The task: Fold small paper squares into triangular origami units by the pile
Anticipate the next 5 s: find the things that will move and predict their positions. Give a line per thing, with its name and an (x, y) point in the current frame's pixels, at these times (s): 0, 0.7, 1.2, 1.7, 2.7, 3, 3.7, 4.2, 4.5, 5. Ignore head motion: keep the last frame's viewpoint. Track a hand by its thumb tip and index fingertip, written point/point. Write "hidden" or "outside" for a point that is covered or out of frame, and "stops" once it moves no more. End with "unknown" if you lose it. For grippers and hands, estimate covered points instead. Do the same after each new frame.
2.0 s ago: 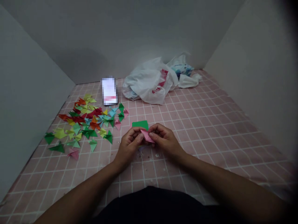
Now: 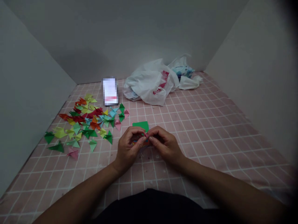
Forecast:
left hand: (144, 137)/(145, 134) (142, 136)/(141, 132) (143, 136)/(141, 136) (145, 138)/(146, 138) (146, 137)/(145, 137) (147, 138)/(145, 137) (144, 132)/(139, 138) (142, 133)/(138, 138) (143, 134)/(139, 139) (142, 135)/(137, 142)
right hand: (149, 138)/(148, 139) (150, 133)/(151, 134) (148, 136)/(149, 134) (146, 138)/(150, 135) (147, 138)/(151, 138) (147, 138)/(149, 139) (145, 140)/(147, 140) (143, 142)/(146, 147) (141, 145)/(145, 149) (141, 142)/(144, 152)

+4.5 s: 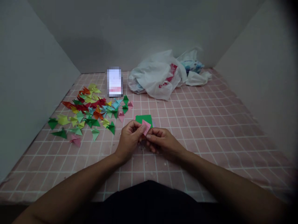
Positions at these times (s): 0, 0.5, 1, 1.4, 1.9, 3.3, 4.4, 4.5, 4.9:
pink folded origami paper: (147, 127) (145, 130) (144, 131) (143, 133) (143, 132) (152, 132) (149, 129) stops
left hand: (147, 126)/(142, 130) (146, 126)/(141, 133) (144, 129)/(141, 135) (144, 130)/(140, 136) (144, 129)/(139, 136) (152, 132)/(149, 133) (152, 130)/(148, 129) stops
right hand: (144, 136)/(147, 140) (145, 133)/(146, 143) (142, 139)/(145, 146) (141, 142)/(145, 145) (141, 141)/(145, 144) (154, 129)/(155, 130) (151, 131)/(153, 134) (152, 131)/(150, 136) (148, 133)/(152, 132)

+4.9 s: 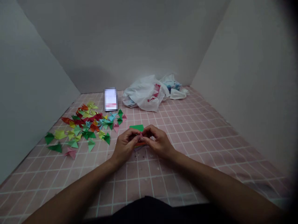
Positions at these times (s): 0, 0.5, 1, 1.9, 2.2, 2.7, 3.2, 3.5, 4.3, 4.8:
left hand: (143, 136)/(141, 136) (145, 138)/(143, 138) (142, 137)/(143, 139) (140, 137)/(143, 139) (140, 136)/(143, 138) (139, 136)/(142, 138) (139, 135)/(141, 137) (138, 134)/(140, 135) (138, 131)/(135, 131) (141, 133)/(137, 132)
right hand: (140, 138)/(143, 137) (145, 134)/(148, 136) (143, 134)/(144, 137) (143, 135)/(144, 138) (143, 135)/(143, 138) (144, 134)/(145, 138) (144, 135)/(145, 138) (147, 129)/(149, 133) (144, 135)/(147, 132) (142, 135)/(146, 137)

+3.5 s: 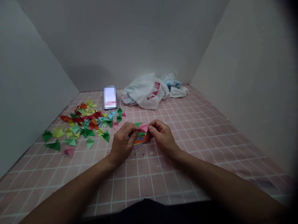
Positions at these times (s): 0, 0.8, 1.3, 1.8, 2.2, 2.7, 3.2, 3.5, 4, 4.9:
pink folded origami paper: (144, 128) (141, 130) (142, 135) (143, 138) (143, 139) (143, 139) stops
left hand: (137, 131)/(139, 132) (137, 128)/(135, 128) (141, 130)/(137, 129) (142, 131)/(140, 131) (143, 131)/(140, 132) (143, 132)/(140, 132) stops
right hand: (147, 126)/(149, 130) (144, 132)/(147, 129) (142, 132)/(146, 134) (142, 132)/(146, 135) (141, 132)/(145, 136) (141, 132)/(145, 135) (142, 132)/(144, 135) (142, 132)/(144, 134) (142, 134)/(146, 136) (142, 135)/(147, 136)

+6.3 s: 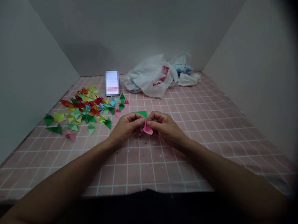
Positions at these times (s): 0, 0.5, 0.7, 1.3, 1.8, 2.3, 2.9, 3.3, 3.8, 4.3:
pink folded origami paper: (148, 128) (148, 129) (147, 129) (146, 130) (145, 129) (144, 121) (142, 116) (145, 119) (143, 124) (146, 123)
left hand: (146, 119)/(144, 123) (147, 120)/(144, 124) (147, 120)/(144, 123) (146, 121)/(144, 124) (142, 118)/(141, 122) (137, 116)/(137, 118) (135, 117)/(134, 115) (141, 121)/(137, 119) (147, 118)/(146, 119) (147, 118)/(145, 120)
right hand: (145, 123)/(151, 124) (145, 124)/(150, 125) (144, 124)/(150, 125) (144, 125)/(149, 127) (144, 123)/(149, 124) (145, 120)/(151, 128) (145, 121)/(147, 114) (147, 120)/(144, 123) (147, 122)/(145, 120) (145, 120)/(145, 117)

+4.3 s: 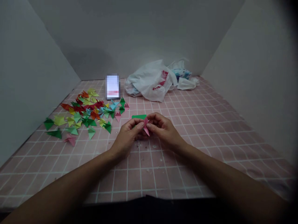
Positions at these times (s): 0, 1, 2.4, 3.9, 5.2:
pink folded origami paper: (146, 127) (145, 129) (146, 130) (146, 132) (144, 134)
left hand: (147, 123)/(146, 124) (148, 124)/(148, 127) (149, 125)/(149, 128) (148, 124)/(148, 127) (148, 128)/(147, 133)
right hand: (146, 125)/(146, 121) (147, 121)/(147, 123) (146, 122)/(147, 123) (145, 125)/(148, 122) (148, 122)/(149, 126)

